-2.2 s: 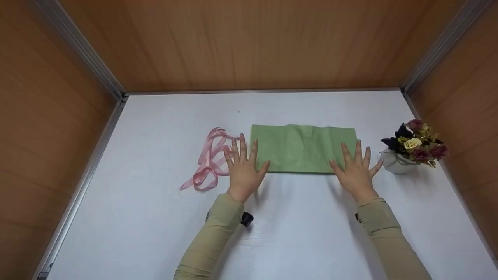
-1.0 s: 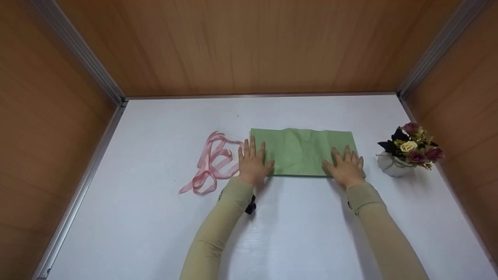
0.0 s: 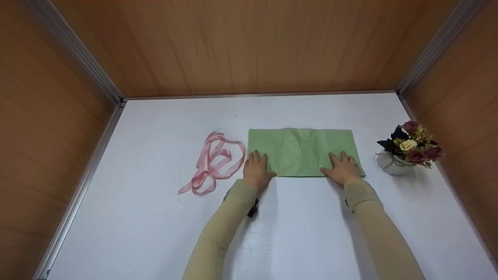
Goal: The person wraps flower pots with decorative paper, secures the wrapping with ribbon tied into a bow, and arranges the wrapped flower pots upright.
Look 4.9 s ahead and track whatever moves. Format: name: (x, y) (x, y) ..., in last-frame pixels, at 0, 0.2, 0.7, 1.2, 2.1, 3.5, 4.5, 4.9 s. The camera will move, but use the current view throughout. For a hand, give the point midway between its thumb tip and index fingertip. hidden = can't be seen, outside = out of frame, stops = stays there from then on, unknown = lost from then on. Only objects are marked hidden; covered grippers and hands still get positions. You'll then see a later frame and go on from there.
green and tan wrapping paper: (303, 152) (303, 152) (304, 153) (304, 153) (306, 160) (302, 172) (301, 177) (301, 178)
left hand: (267, 164) (267, 164) (267, 165) (266, 166) (260, 161) (267, 165) (274, 179) (278, 186)

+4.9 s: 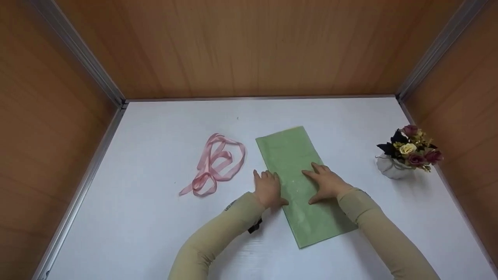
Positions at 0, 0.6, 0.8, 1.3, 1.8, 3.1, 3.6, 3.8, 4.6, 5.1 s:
green and tan wrapping paper: (302, 180) (306, 180) (309, 179) (316, 178) (324, 178) (336, 177) stops
left hand: (278, 188) (280, 183) (282, 182) (289, 181) (297, 187) (308, 190) stops
right hand: (302, 187) (306, 186) (308, 185) (314, 184) (322, 185) (333, 183) (335, 183) (338, 176) (351, 169) (353, 167)

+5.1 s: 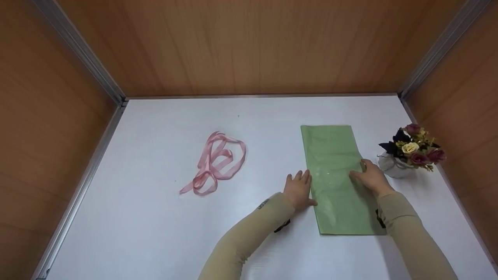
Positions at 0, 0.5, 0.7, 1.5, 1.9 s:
left hand: (311, 189) (311, 189) (311, 189) (308, 181) (307, 158)
right hand: (355, 166) (355, 162) (357, 159) (357, 142) (355, 128)

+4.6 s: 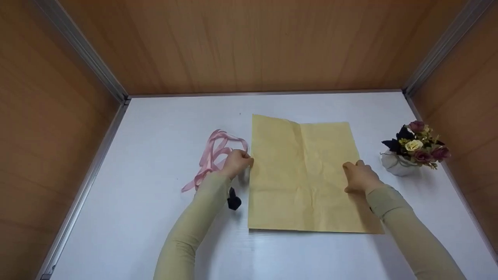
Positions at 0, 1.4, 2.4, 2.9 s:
left hand: (248, 162) (264, 174) (260, 178) (260, 179)
right hand: (340, 178) (341, 178) (341, 175) (342, 158)

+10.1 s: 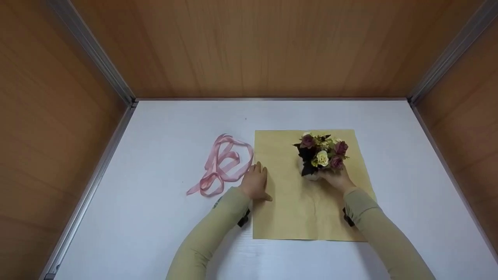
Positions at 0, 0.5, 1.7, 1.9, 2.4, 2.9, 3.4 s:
right hand: (317, 163) (314, 163) (295, 187) (291, 180) (297, 166) (299, 162) (300, 162)

